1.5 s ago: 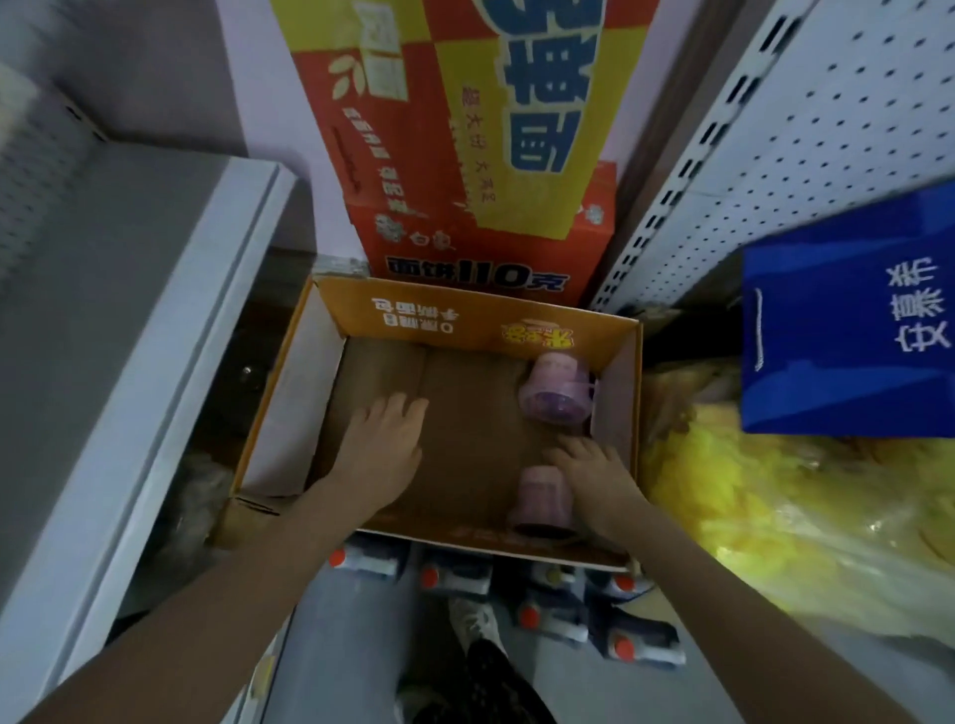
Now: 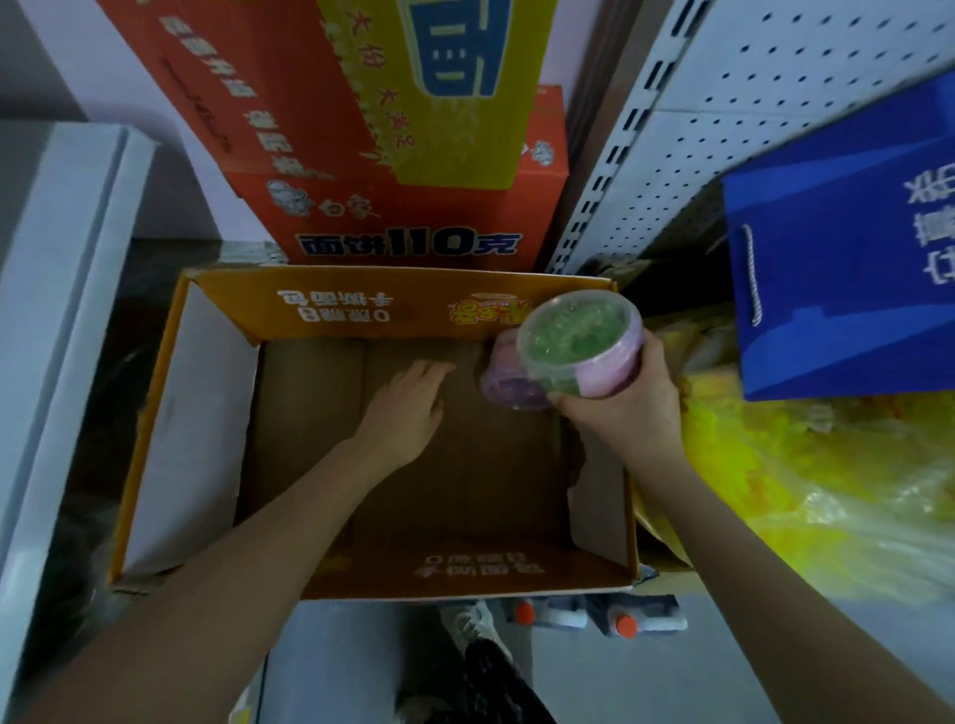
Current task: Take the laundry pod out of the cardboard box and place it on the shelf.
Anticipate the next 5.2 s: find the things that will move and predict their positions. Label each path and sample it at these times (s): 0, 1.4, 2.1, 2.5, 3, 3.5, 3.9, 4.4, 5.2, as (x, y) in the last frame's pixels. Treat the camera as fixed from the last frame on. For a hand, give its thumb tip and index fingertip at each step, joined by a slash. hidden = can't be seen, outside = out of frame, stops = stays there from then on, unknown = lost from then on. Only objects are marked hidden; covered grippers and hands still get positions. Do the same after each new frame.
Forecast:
clear tub of pink and purple laundry pods: (510, 375) (432, 372) hidden hidden hidden hidden hidden hidden hidden
left hand: (441, 402)/(455, 357) (462, 416)/(417, 346) unknown
right hand: (551, 397)/(621, 319) (532, 394)/(615, 322) unknown

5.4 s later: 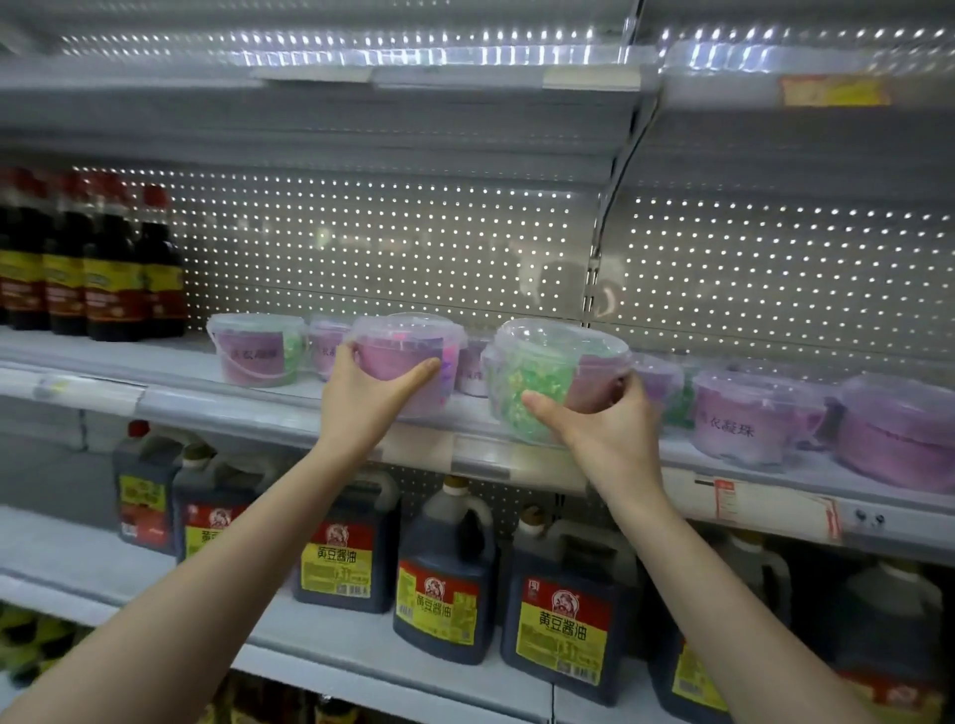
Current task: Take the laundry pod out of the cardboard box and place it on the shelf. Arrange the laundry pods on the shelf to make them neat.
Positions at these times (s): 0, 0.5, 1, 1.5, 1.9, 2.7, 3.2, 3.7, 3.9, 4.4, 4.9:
clear tub of green laundry pods: (555, 379) (359, 364) (290, 349) (296, 352) (295, 354) (286, 354) (292, 352) (257, 347) (256, 346) (251, 345) (281, 351)
clear tub of pink and purple laundry pods: (406, 361) (216, 344) (196, 339) (199, 341) (194, 339) (185, 342) (167, 330) (124, 333) (126, 332) (139, 329) (156, 329)
left hand: (438, 363)/(382, 343) (256, 347)/(212, 318) (229, 332)/(203, 323) (226, 343)/(217, 340) (213, 356)/(207, 339) (204, 353)/(185, 300) (209, 339)/(202, 301) (157, 338)/(147, 308) (159, 339)/(149, 308) (169, 334)/(158, 304) (185, 334)/(174, 307)
right hand: (520, 396)/(584, 364) (316, 381)/(414, 350) (259, 353)/(356, 345) (273, 357)/(362, 363) (305, 368)/(359, 340) (273, 357)/(322, 309) (270, 359)/(315, 328) (237, 355)/(278, 324) (235, 356)/(278, 322) (232, 353)/(273, 321) (263, 361)/(300, 329)

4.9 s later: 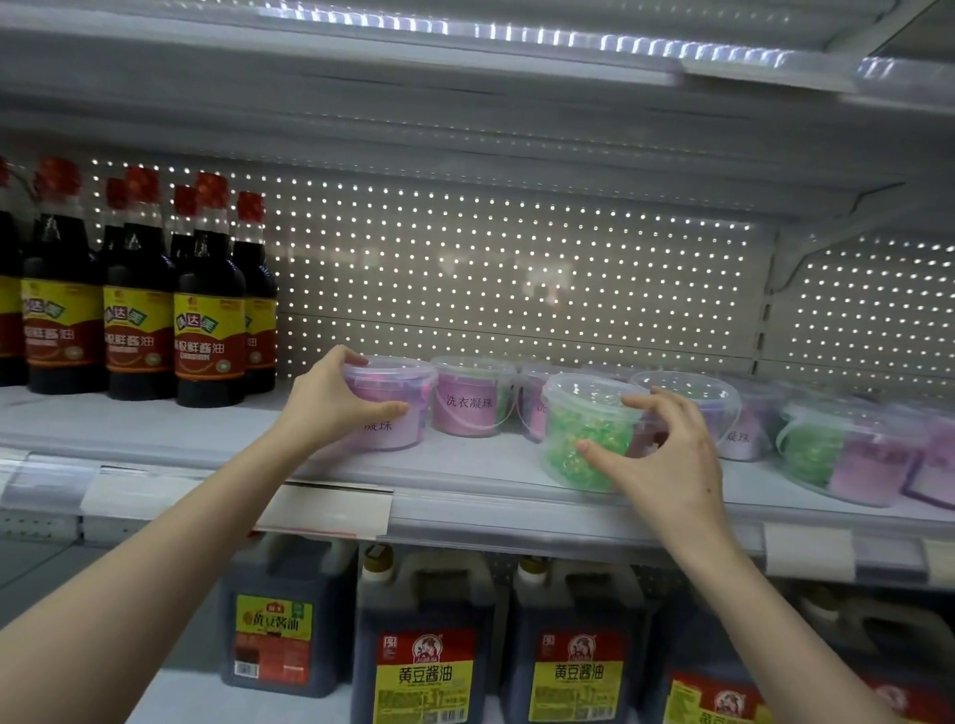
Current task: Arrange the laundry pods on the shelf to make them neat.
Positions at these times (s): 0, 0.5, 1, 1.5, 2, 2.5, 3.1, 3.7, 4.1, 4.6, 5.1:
clear tub of green laundry pods: (594, 430) (599, 429) (614, 431) (612, 430) (614, 432) (613, 433) (641, 436) (632, 436) (615, 436) stops
clear tub of pink and purple laundry pods: (388, 402) (432, 417) (473, 418) (499, 417) (463, 397) (438, 390) (420, 381) stops
tub of pink laundry pods: (534, 403) (534, 403) (534, 403) (534, 403) (534, 403) (534, 403) (559, 400) (548, 401) (538, 399) (562, 404) (549, 400)
tub of purple and green laundry pods: (698, 406) (698, 406) (698, 406) (698, 406) (698, 406) (698, 406) (698, 406) (698, 406) (698, 406) (698, 406) (678, 418)
left hand: (408, 404)/(369, 364) (449, 416)/(415, 369) (485, 420)/(457, 369) (510, 421)/(484, 371) (472, 405)/(445, 367) (442, 401)/(418, 364) (538, 403)/(536, 353) (513, 379)/(539, 366) (498, 380)/(527, 364) (544, 398)/(555, 363) (526, 402)/(534, 369)
right hand: (579, 445)/(618, 400) (582, 441)/(622, 398) (595, 442)/(635, 400) (594, 442)/(635, 400) (595, 443)/(634, 402) (593, 443)/(632, 402) (624, 457)/(664, 409) (621, 457)/(657, 405) (616, 448)/(638, 399) (675, 431)/(697, 387) (692, 422)/(691, 400)

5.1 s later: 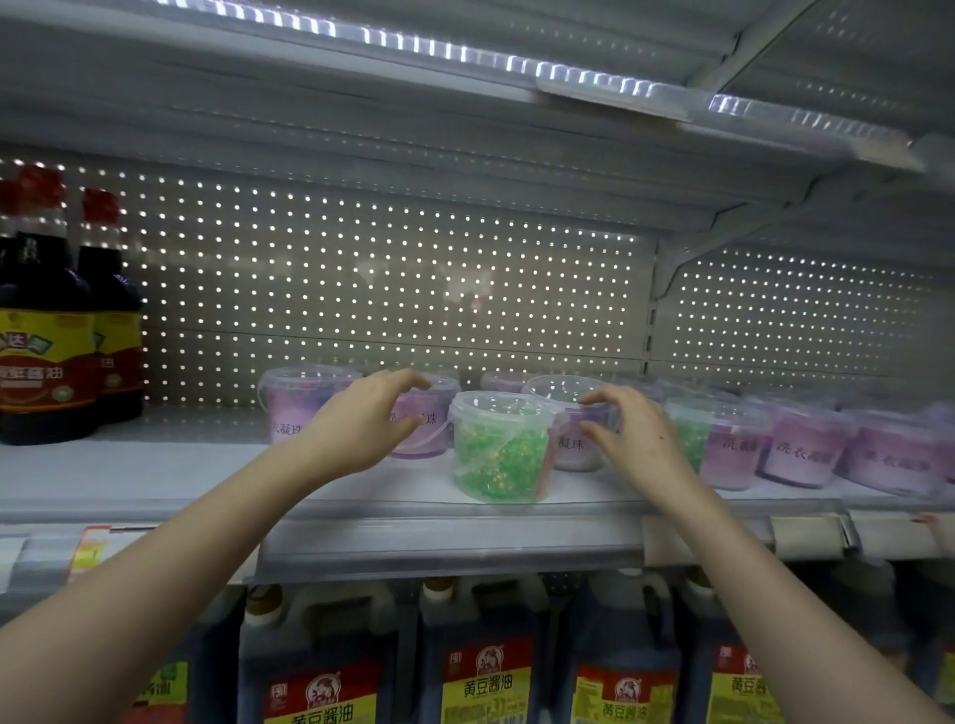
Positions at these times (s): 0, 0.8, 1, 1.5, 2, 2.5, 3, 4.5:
tub of purple and green laundry pods: (570, 421) (514, 387) (507, 387) stops
tub of pink laundry pods: (607, 406) (607, 406) (607, 406) (607, 406) (607, 406) (624, 416) (607, 415) (605, 393)
left hand: (418, 415)/(428, 381) (420, 407)/(432, 373) (421, 408)/(431, 373) (421, 411)/(432, 372) (430, 409)/(444, 372) (431, 378)/(458, 360) (495, 355)/(511, 346) (671, 427)/(671, 411)
right hand: (580, 425)/(579, 403) (547, 408)/(531, 389) (543, 397)/(527, 384) (570, 417)/(553, 390) (594, 432)/(569, 410) (655, 418)/(631, 400) (652, 412)/(623, 387) (739, 436)/(731, 403)

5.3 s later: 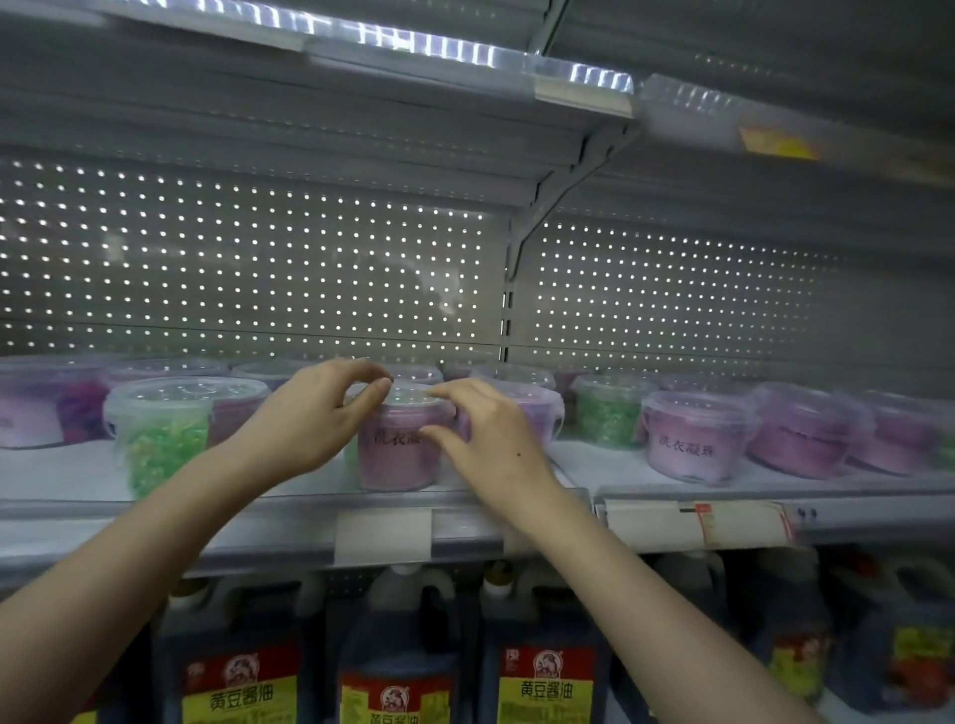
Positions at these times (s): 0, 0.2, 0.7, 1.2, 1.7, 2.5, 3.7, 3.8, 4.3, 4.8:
tub of pink laundry pods: (525, 413) (501, 431) (557, 427) (576, 412) (576, 412) (576, 412) (545, 435) (554, 438) (603, 435) (582, 431)
pink-labelled tub of green laundry pods: (609, 409) (609, 409) (609, 409) (609, 409) (503, 404) hidden (632, 408) (632, 408) (626, 411) (621, 412)
tub of pink laundry pods: hidden hidden (459, 385) (459, 385) (459, 385) (477, 403) (508, 373) stops
left hand: (384, 382)/(393, 383) (429, 395)/(428, 388) (430, 405)/(433, 401) (447, 385)/(444, 387) (432, 363)/(432, 374) (414, 368)/(417, 391) (513, 387)/(496, 386) (527, 391)/(507, 387) (559, 416)/(544, 393) (559, 406)/(545, 386)
right hand: (417, 425)/(422, 384) (486, 426)/(496, 371) (566, 416)/(567, 386) (522, 395)/(524, 369) (520, 397)/(514, 379) (513, 400)/(501, 393) (511, 426)/(502, 395) (505, 428)/(493, 393) (635, 404)/(623, 383) (660, 412)/(640, 402)

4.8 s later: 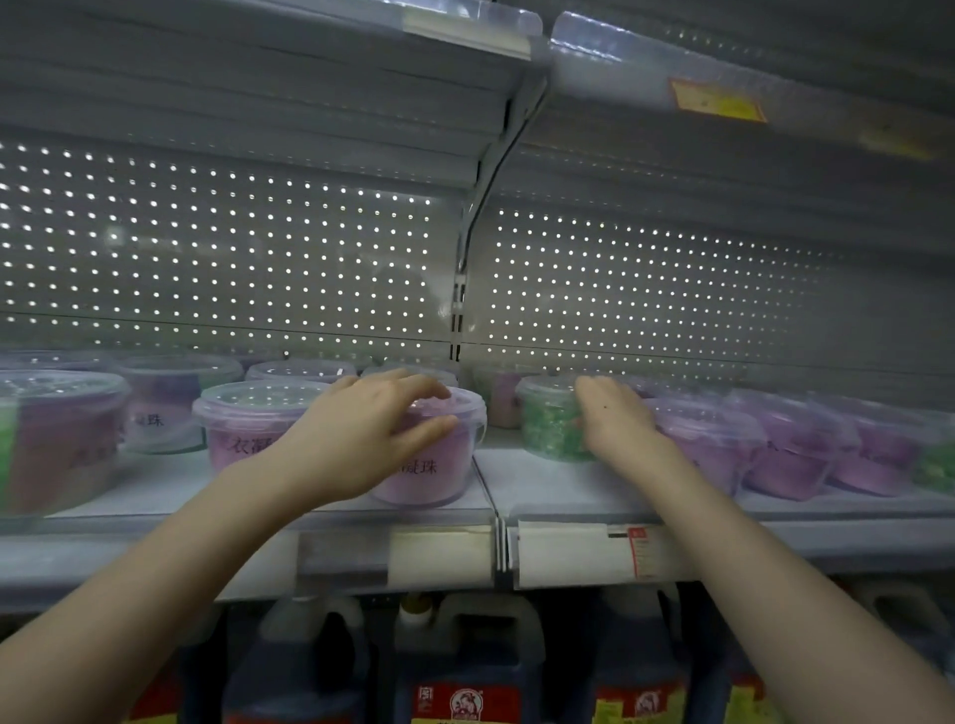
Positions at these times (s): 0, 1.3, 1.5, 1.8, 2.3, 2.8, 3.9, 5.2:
tub of pink laundry pods: (430, 446) (423, 447) (424, 447) (424, 444) (425, 439) (426, 444) (421, 448) (404, 442)
pink-labelled tub of green laundry pods: (557, 418) (501, 412) (502, 409) (502, 409) (502, 409) (502, 409) (502, 409) (494, 394)
left hand: (460, 411)/(455, 387) (458, 380)/(455, 384) (457, 382)/(458, 390) (455, 380)/(450, 401) (455, 369)/(454, 402) (455, 371)/(442, 401) (450, 369)/(444, 396) (557, 401)/(554, 376)
right hand: (603, 419)/(582, 407) (497, 398)/(501, 377) (490, 376)/(500, 384) (530, 367)/(530, 370) (501, 364)/(515, 373) (509, 371)/(517, 376) (507, 395)/(532, 373) (601, 394)/(623, 389)

